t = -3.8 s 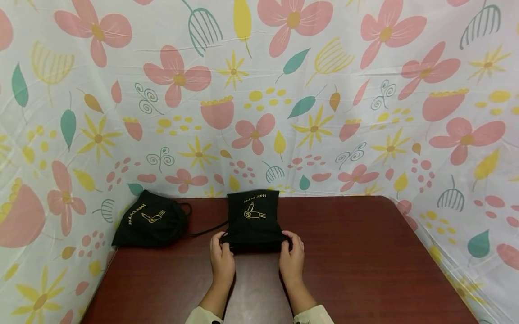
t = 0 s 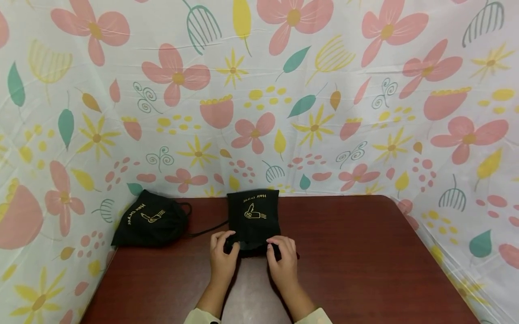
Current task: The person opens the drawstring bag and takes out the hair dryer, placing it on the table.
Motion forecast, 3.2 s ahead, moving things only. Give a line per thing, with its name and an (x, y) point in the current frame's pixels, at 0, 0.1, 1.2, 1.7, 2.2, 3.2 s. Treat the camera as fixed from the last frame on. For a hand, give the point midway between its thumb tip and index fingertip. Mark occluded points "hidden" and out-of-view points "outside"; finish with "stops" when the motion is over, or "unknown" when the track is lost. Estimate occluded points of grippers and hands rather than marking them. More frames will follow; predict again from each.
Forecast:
left hand: (245, 237) (246, 236) (249, 241) (256, 245) (259, 247) (268, 250)
right hand: (277, 243) (273, 246) (266, 247) (276, 243) (279, 240) (279, 234)

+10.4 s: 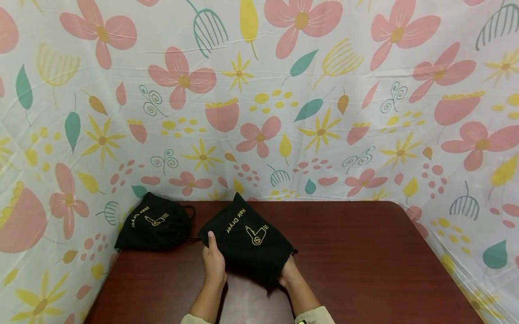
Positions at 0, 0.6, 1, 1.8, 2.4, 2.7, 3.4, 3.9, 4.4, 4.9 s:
black drawstring bag: (248, 244) (246, 245) (244, 245) (239, 243) (236, 241) (234, 240) (228, 238) stops
left hand: (222, 230) (218, 231) (217, 230) (210, 228) (207, 227) (205, 227) (199, 228) (195, 228) stops

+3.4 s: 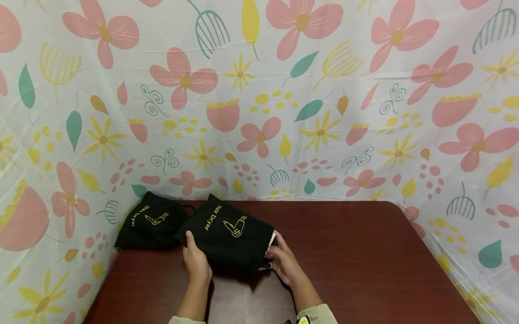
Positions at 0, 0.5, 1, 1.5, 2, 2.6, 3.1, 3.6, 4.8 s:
black drawstring bag: (228, 238) (225, 237) (225, 238) (224, 238) (223, 239) (218, 241) (215, 242) (215, 241) (208, 241)
left hand: (199, 227) (196, 228) (195, 227) (193, 228) (191, 230) (188, 231) (187, 236) (188, 236) (181, 236)
right hand: (276, 238) (275, 239) (279, 241) (280, 242) (284, 243) (285, 244) (286, 246) (288, 245) (292, 246)

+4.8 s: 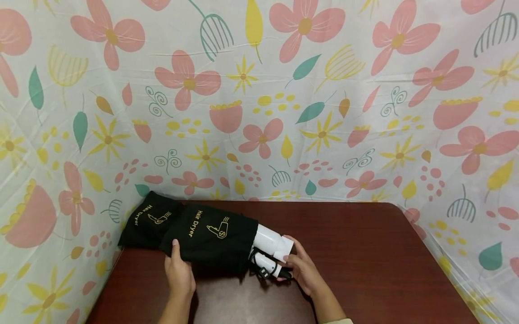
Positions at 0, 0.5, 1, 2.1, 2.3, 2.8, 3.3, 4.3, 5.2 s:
black drawstring bag: (210, 240) (206, 241) (201, 242) (194, 250) (193, 250) (189, 254) (189, 256) stops
white folding hair dryer: (269, 248) (268, 247) (270, 246) (276, 245) (277, 244) (282, 242) (285, 240) (288, 238) (292, 237)
left hand: (184, 235) (180, 236) (175, 236) (166, 243) (165, 243) (160, 248) (140, 250) (211, 259) (210, 268)
right hand: (293, 246) (293, 247) (297, 247) (303, 246) (305, 245) (308, 244) (311, 243) (313, 242) (317, 242)

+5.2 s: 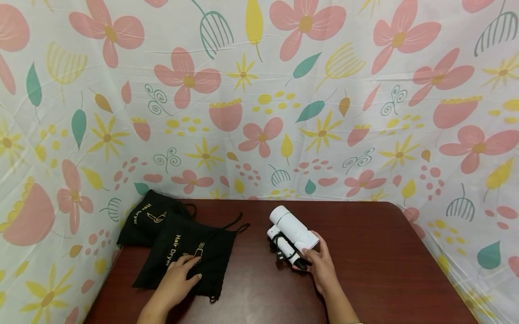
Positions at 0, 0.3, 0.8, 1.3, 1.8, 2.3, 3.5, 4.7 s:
black drawstring bag: (187, 257) (185, 261) (180, 264) (175, 267) (168, 271) (160, 278) (144, 286) (143, 287)
white folding hair dryer: (291, 236) (295, 234) (302, 232) (308, 230) (314, 228) (319, 226) (333, 223) (335, 220)
left hand: (210, 267) (208, 270) (202, 272) (196, 277) (189, 271) (174, 273) (151, 279) (163, 272)
right hand: (316, 241) (320, 239) (326, 238) (331, 236) (337, 233) (342, 231) (354, 229) (356, 227)

